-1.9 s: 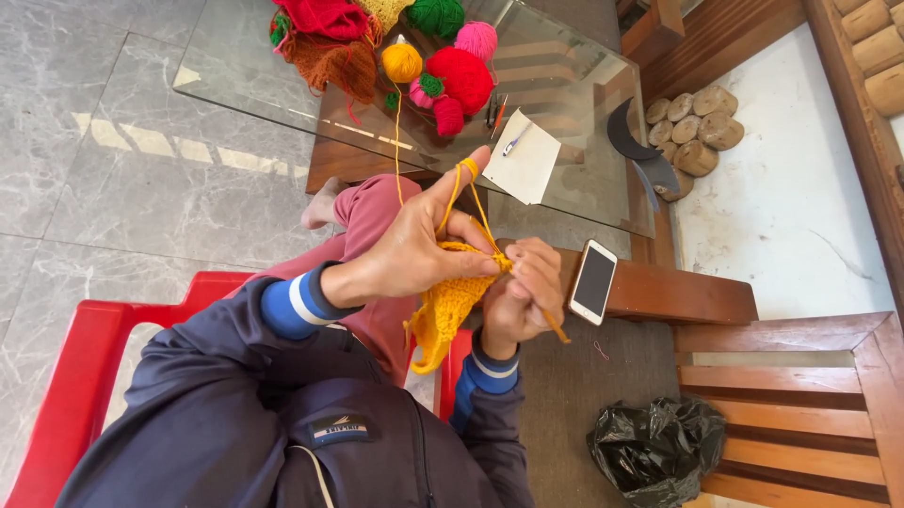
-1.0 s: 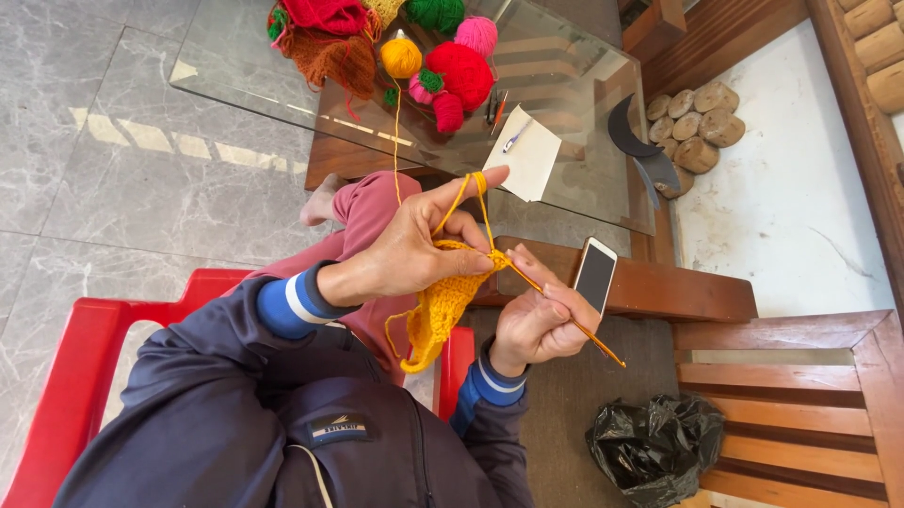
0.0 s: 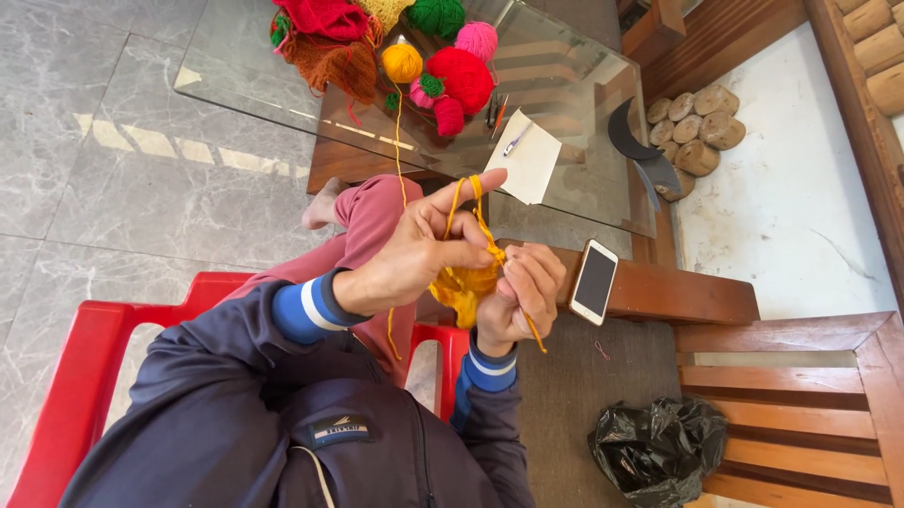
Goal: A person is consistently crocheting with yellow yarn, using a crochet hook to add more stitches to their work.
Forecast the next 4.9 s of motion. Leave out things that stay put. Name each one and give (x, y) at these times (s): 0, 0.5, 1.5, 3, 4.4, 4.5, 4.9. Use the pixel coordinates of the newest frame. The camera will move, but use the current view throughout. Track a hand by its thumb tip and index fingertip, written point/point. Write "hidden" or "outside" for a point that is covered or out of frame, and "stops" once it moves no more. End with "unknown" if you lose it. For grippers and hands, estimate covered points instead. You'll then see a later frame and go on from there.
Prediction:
orange crochet hook: (517, 291) (536, 309) (537, 312) (558, 259) (565, 274) (565, 275) (562, 291)
yellow crochet piece: (463, 286) (451, 284) (413, 310) (484, 274) (439, 291) stops
left hand: (490, 257)/(498, 176) (481, 252)/(504, 185) (465, 284)/(507, 235) (452, 227)/(429, 240) (485, 271)/(501, 162) (481, 271)/(502, 165) (486, 262)/(508, 183)
right hand: (500, 289)/(507, 264) (534, 313)/(527, 287) (538, 325)/(527, 302) (578, 257)/(564, 259) (582, 276)/(563, 270) (581, 278)/(561, 270) (569, 291)/(555, 281)

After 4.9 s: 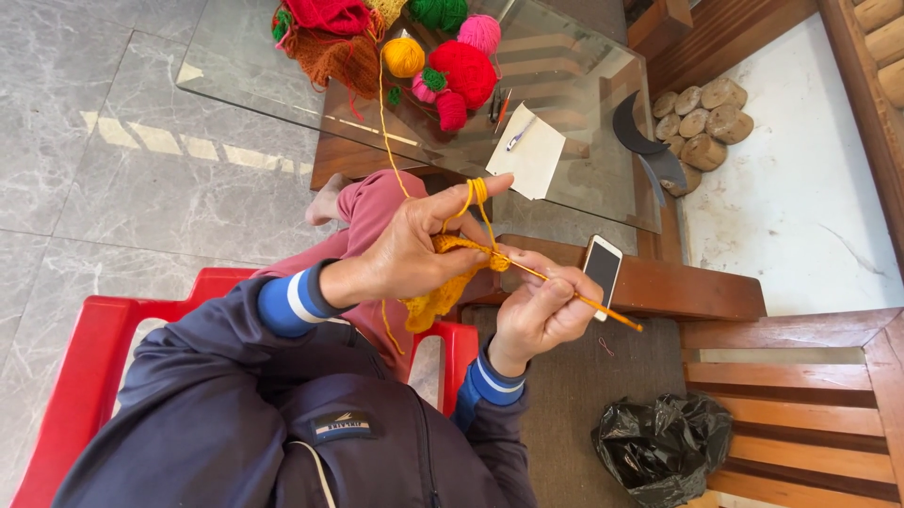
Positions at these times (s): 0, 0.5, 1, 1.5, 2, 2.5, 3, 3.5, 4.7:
orange crochet hook: (565, 289) (530, 299) (572, 301) (531, 279) (532, 287) (561, 310) (572, 298) (514, 293) (554, 306)
yellow crochet piece: (445, 285) (451, 305) (440, 292) (461, 293) (450, 304) (436, 300) (437, 312) (466, 291) (420, 329)
left hand: (489, 260)/(510, 181) (489, 268)/(490, 167) (486, 265)/(502, 161) (493, 266)/(503, 178) (481, 274)/(514, 189) (491, 272)/(513, 191) (495, 285)/(524, 214) (500, 272)/(502, 179) (469, 267)/(511, 233)
right hand: (572, 289)/(558, 279) (525, 305)/(524, 282) (581, 309)/(561, 295) (531, 274)/(520, 262) (528, 294)/(517, 271) (563, 317)/(546, 295) (571, 302)/(549, 286) (501, 285)/(509, 268) (562, 312)/(542, 293)

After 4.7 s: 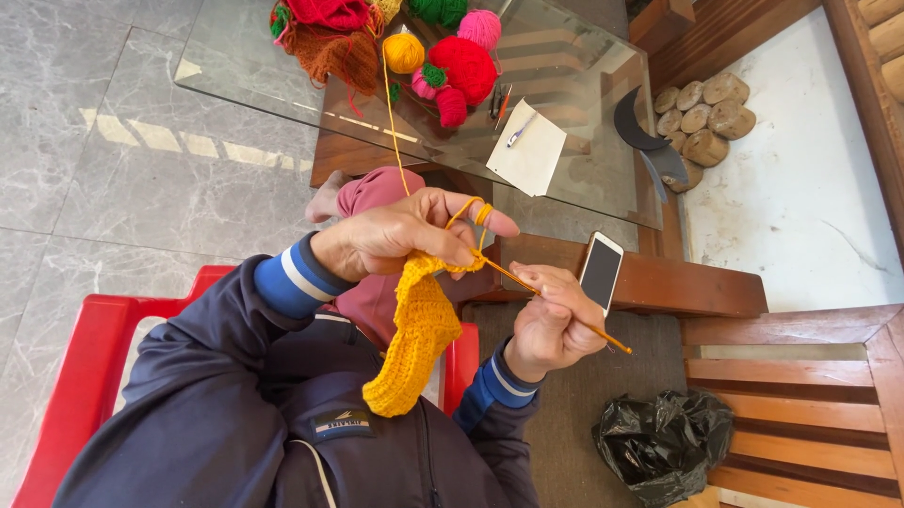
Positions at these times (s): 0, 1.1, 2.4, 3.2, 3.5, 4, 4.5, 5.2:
orange crochet hook: (555, 303) (552, 309) (560, 307) (557, 271) (548, 257) (556, 257) (555, 251) (557, 260)
yellow crochet piece: (420, 327) (403, 300) (418, 311) (448, 300) (469, 294) (489, 283) (449, 296) (435, 315)
left hand: (469, 264)/(511, 230) (454, 274)/(501, 247) (477, 276)/(511, 234) (493, 269)/(515, 223) (499, 273)/(517, 239) (468, 220)/(514, 179) (504, 272)/(501, 163) (494, 289)/(521, 184)
right hand: (563, 310)/(543, 290) (553, 316)/(537, 297) (563, 310)/(546, 294) (564, 272)/(550, 267) (564, 254)/(544, 254) (575, 256)/(557, 255) (571, 249)/(556, 247) (577, 261)/(566, 253)

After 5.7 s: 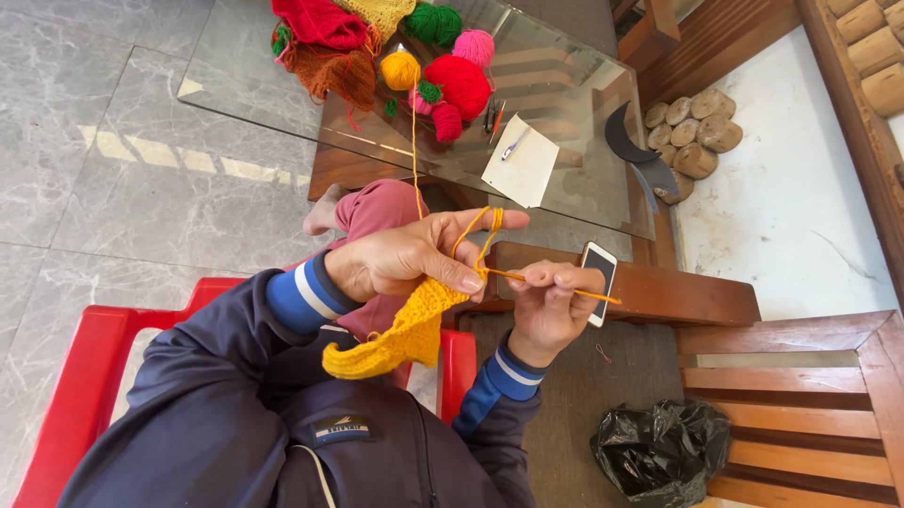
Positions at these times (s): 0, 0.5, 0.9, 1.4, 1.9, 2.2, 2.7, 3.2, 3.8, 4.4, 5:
orange crochet hook: (552, 285) (554, 309) (546, 275) (547, 263) (549, 274) (567, 279) (561, 289) (507, 295) (565, 289) (520, 286) (552, 305)
yellow crochet piece: (410, 327) (421, 321) (440, 302) (460, 296) (462, 307) (443, 302) (439, 297) (459, 310) (439, 296) (459, 301) (441, 289)
left hand: (474, 296)/(520, 225) (476, 305)/(518, 224) (492, 275)/(506, 184) (492, 279)/(495, 192) (498, 285)/(505, 205) (482, 289)/(491, 179) (475, 282)/(495, 185) (493, 278)/(495, 191) (485, 261)/(506, 197) (497, 269)/(497, 191) (489, 264)/(503, 198)
right hand: (565, 288)/(562, 283) (554, 312)/(553, 310) (552, 272)/(549, 266) (564, 265)/(552, 256) (574, 285)/(562, 271) (580, 276)/(563, 269) (575, 286)/(556, 278) (496, 291)/(504, 286) (579, 293)/(560, 280) (512, 268)/(507, 262) (555, 309)/(543, 292)

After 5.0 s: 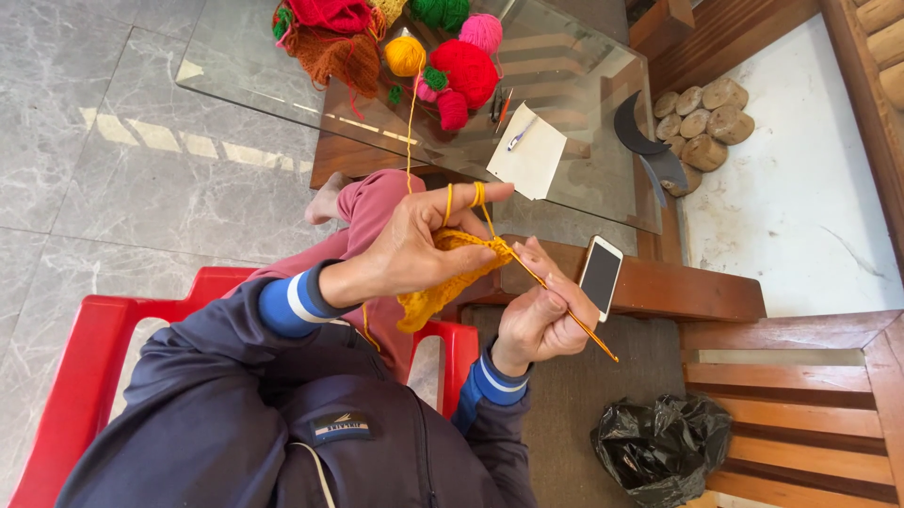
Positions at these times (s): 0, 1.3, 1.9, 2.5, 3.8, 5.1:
orange crochet hook: (558, 301) (549, 300) (554, 306) (549, 309) (561, 281) (556, 254)
yellow crochet piece: (445, 282) (451, 285) (451, 287) (464, 298) (439, 307) (469, 295)
left hand: (494, 258)/(510, 189) (490, 249)/(499, 184) (478, 255)/(495, 216) (489, 259)/(505, 187) (477, 283)/(510, 243) (478, 227)/(483, 219)
right hand: (562, 305)/(550, 287) (542, 300)/(536, 275) (554, 308)/(543, 287) (545, 313)/(538, 287) (580, 288)/(561, 275) (575, 250)/(560, 254)

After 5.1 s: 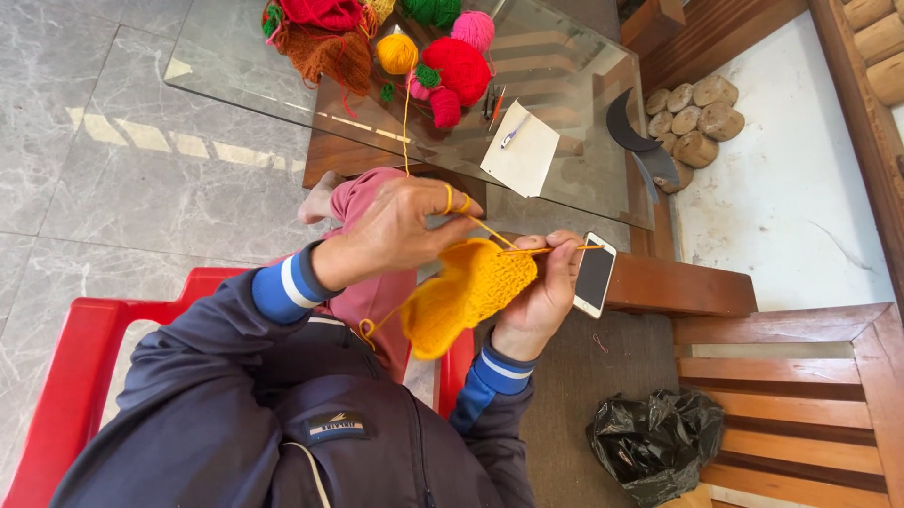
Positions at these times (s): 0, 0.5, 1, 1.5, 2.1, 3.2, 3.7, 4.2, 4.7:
orange crochet hook: (552, 250) (575, 250) (572, 235) (545, 231) (546, 287) (571, 273) (549, 303) (575, 275) (565, 281)
yellow crochet piece: (466, 292) (477, 283) (481, 261) (493, 254) (462, 288) (430, 294) (465, 269) (436, 294) (434, 294)
left hand: (474, 223)/(479, 215) (475, 244)/(506, 203) (467, 216)/(498, 170) (476, 257)/(481, 136) (509, 269)/(505, 163) (486, 275)/(500, 148) (480, 243)/(496, 185) (489, 264)/(511, 182) (486, 262)/(508, 179)
right hand: (571, 246)/(556, 249) (601, 242)/(586, 239) (594, 231)/(579, 229) (568, 225)/(551, 226) (551, 281)/(548, 264) (588, 274)/(568, 268) (562, 299)/(544, 288) (594, 275)/(572, 266) (587, 285)/(567, 276)

